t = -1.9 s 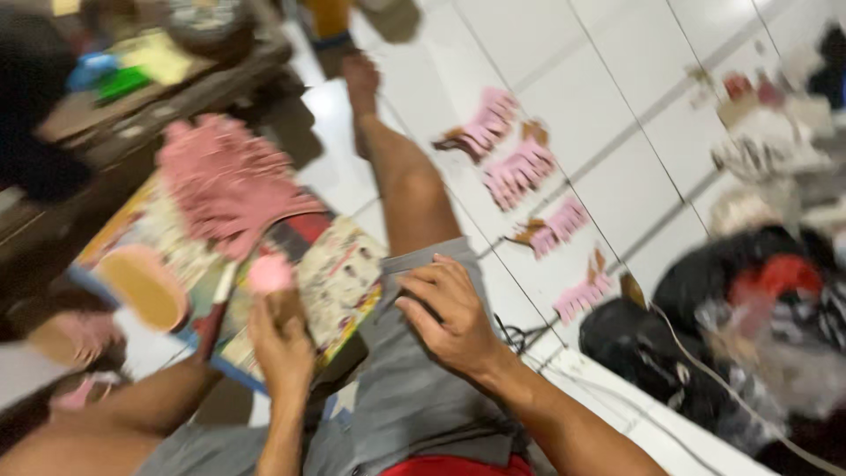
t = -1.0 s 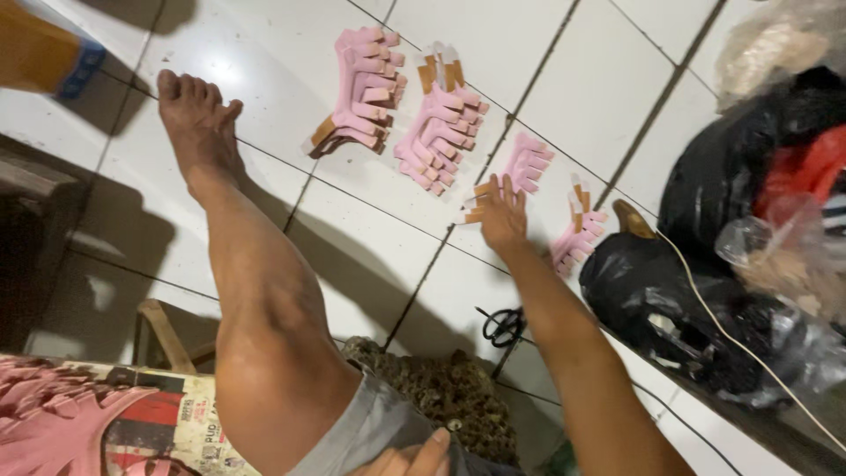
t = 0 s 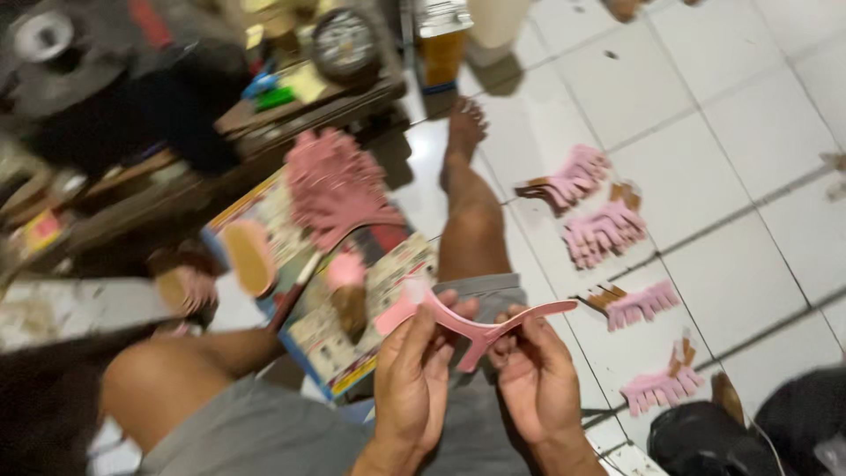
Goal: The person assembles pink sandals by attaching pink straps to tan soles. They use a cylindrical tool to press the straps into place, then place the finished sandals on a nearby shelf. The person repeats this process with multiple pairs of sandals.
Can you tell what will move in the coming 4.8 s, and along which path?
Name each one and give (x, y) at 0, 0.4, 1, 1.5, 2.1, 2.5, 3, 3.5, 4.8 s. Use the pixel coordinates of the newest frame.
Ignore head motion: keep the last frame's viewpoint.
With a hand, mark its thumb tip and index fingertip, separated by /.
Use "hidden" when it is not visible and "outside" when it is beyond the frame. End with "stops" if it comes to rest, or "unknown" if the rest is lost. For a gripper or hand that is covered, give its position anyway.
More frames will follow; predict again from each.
pink sandal on a brown shoe last: (348, 291) (348, 291) (348, 291) (350, 286) (368, 295) (330, 311) (357, 244) (349, 342) (353, 363)
pink heel and ankle strap: (478, 331) (415, 369) (399, 369) (445, 337) (488, 408) (437, 350) (360, 277) (361, 344) (360, 360)
left hand: (419, 317)/(450, 306) (398, 386)/(412, 386) (402, 383)/(418, 389) (356, 306)/(359, 296) (373, 297)/(334, 270) (300, 315)/(303, 294) (354, 285)/(363, 269) (332, 381)/(323, 324) (334, 385)/(330, 353)
right hand: (534, 322)/(517, 311) (452, 374)/(454, 312) (428, 377)/(435, 315) (440, 365)/(437, 353) (455, 374)/(455, 360) (450, 383)/(450, 362) (389, 318)/(371, 262) (369, 390)/(364, 341) (382, 389)/(375, 347)

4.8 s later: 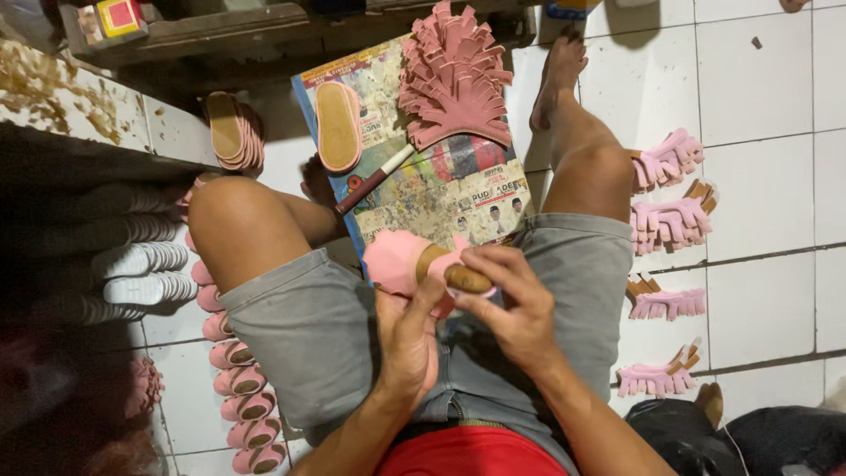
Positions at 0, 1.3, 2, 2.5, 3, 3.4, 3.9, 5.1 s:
pink sandal on a brown shoe last: (423, 267) (469, 194) (302, 271) (318, 271) (335, 291) (340, 306) (365, 302) (398, 275)
pink heel and ankle strap: (452, 264) (479, 236) (316, 285) (327, 283) (331, 316) (350, 329) (358, 321) (395, 306)
left hand: (429, 279)/(420, 248) (465, 253)/(444, 242) (318, 278)/(308, 264) (329, 271)/(319, 260) (351, 324)/(327, 302) (351, 338)/(329, 331) (352, 344)/(331, 327) (357, 300)/(410, 291)
right hand: (462, 299)/(470, 257) (509, 253)/(501, 232) (315, 262)/(319, 248) (328, 255)/(341, 242) (345, 314)/(343, 222) (364, 314)/(345, 263) (353, 279)/(342, 256) (384, 241)/(417, 231)

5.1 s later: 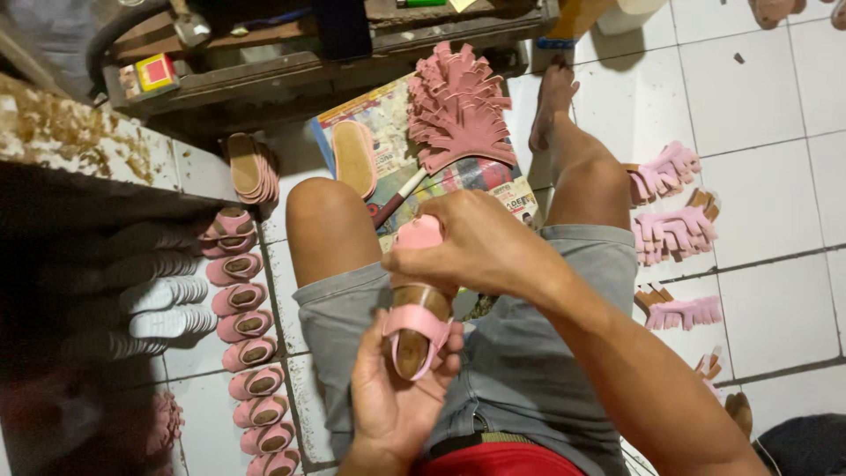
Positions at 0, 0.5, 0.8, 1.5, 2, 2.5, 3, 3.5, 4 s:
pink sandal on a brown shoe last: (419, 294) (373, 294) (378, 302) (372, 311) (400, 244) (382, 248) (354, 242) (337, 231) (342, 254)
pink heel and ankle strap: (416, 324) (370, 309) (376, 316) (380, 314) (397, 286) (370, 264) (357, 284) (339, 273) hidden
left hand: (379, 320)/(428, 310) (371, 324)/(348, 316) (378, 331)/(355, 323) (382, 339)/(351, 310) (390, 298)/(359, 224) (367, 274)/(355, 218) (314, 229)/(343, 197) (313, 222)/(324, 192) (351, 250)/(338, 239)
right hand: (405, 262)/(434, 252) (370, 281)/(355, 261) (371, 285)/(363, 274) (409, 319)/(378, 294) (438, 266)/(408, 227) (406, 273)/(403, 213) (382, 231)/(359, 202) (359, 202)/(340, 184) (364, 248)/(356, 228)

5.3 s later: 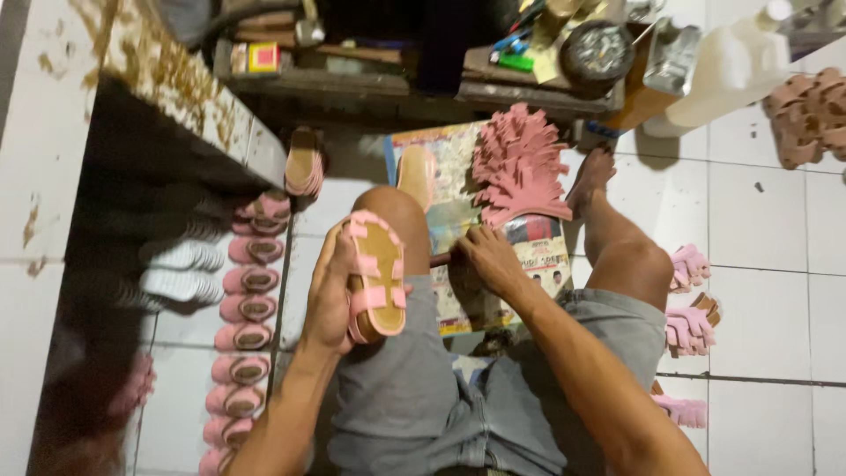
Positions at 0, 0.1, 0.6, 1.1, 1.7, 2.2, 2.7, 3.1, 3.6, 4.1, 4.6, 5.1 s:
pink sandal on a brown shoe last: (375, 274) (376, 272) (387, 248) (398, 257) (400, 262) (409, 266) (403, 273) (403, 271) (395, 274) (387, 269) (388, 270) (395, 287)
pink heel and ankle strap: (370, 300) (373, 299) (389, 280) (395, 308) (399, 297) (406, 303) (402, 300) (402, 304) (390, 302) (380, 300) (381, 303) (387, 330)
maroon and white cylindrical tool: (452, 257) (451, 241) (415, 266) (393, 292) (443, 285) (422, 288) (424, 264) (445, 260) (388, 256) (425, 269) (432, 307) (425, 269)
left hand: (344, 241)/(367, 215) (346, 238)/(371, 214) (393, 223)/(388, 191) (407, 233)/(396, 203) (413, 240)/(404, 206) (417, 242)/(407, 207) (403, 234)/(410, 214) (404, 237)/(407, 215) (376, 231)/(404, 221) (366, 229)/(392, 218) (373, 236)/(391, 212) (430, 300)/(427, 247)
right hand: (459, 251)/(448, 237) (454, 244)/(447, 232) (448, 288)/(442, 258) (444, 311)/(432, 287) (467, 293)/(458, 268) (458, 311)/(454, 285) (455, 294)/(452, 263) (471, 285)/(465, 255) (427, 293)/(423, 265) (444, 292)/(434, 267) (453, 327)/(447, 302) (454, 296)/(449, 265)

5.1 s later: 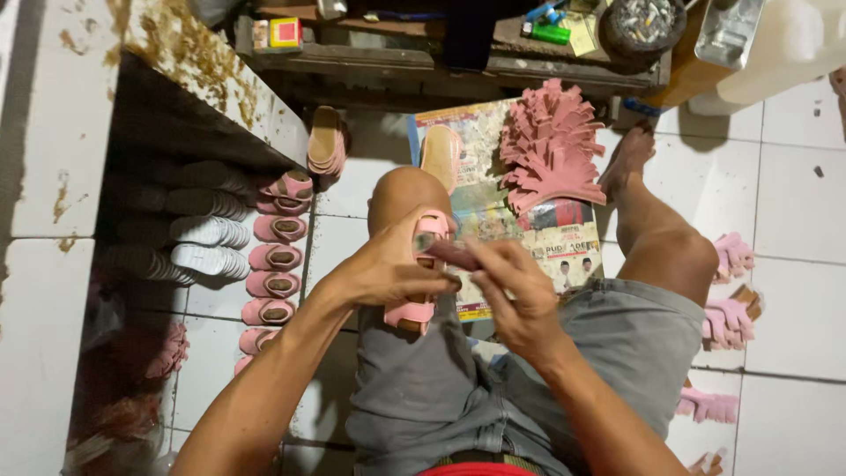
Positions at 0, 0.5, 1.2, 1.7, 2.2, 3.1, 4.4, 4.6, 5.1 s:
pink sandal on a brown shoe last: (418, 268) (424, 275) (420, 276) (437, 232) (435, 235) (419, 238) (444, 279) (435, 248) (438, 250)
maroon and white cylindrical tool: (449, 251) (457, 259) (441, 262) (464, 243) (479, 255) (444, 253) (460, 266) (470, 268) (489, 263)
left hand: (454, 283)/(452, 228) (454, 285)/(457, 238) (446, 292)/(460, 235) (457, 271)/(459, 206) (455, 275)/(459, 206) (445, 279)/(448, 215) (463, 287)/(466, 232) (457, 281)/(454, 211) (461, 273)/(454, 209)
right hand: (479, 280)/(474, 247) (487, 278)/(478, 250) (463, 271)/(457, 246) (486, 254)/(479, 227) (496, 260)/(495, 233) (460, 261)/(456, 235) (492, 282)/(490, 250) (488, 280)/(487, 251) (503, 278)/(503, 246)

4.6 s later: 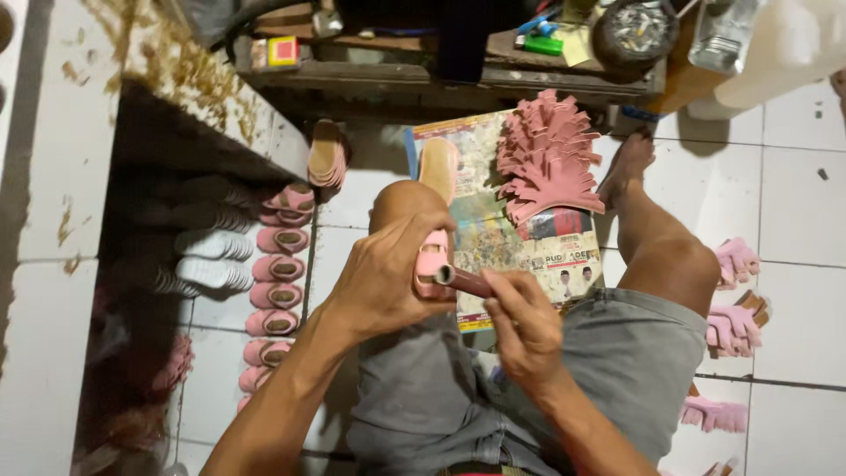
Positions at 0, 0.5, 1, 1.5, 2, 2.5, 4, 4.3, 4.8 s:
pink sandal on a brown shoe last: (431, 263) (434, 265) (458, 319) (431, 270) (440, 271) (438, 280) (418, 262) (410, 261) (418, 271)
maroon and white cylindrical tool: (467, 282) (486, 276) (475, 233) (504, 241) (501, 311) (479, 319) (469, 283) (464, 279) (481, 272)
left hand: (453, 295)/(449, 226) (458, 288)/(448, 224) (491, 360)/(483, 276) (418, 239)/(436, 235) (429, 231)/(449, 236) (433, 246)/(457, 241) (400, 231)/(398, 203) (391, 230)/(396, 204) (412, 242)/(401, 213)
right hand: (486, 294)/(483, 265) (501, 291)/(499, 259) (449, 310)/(452, 272) (515, 266)/(515, 235) (515, 320)/(513, 292) (499, 319)/(488, 299) (480, 291)/(470, 266) (478, 287)/(468, 262) (498, 282)/(488, 255)

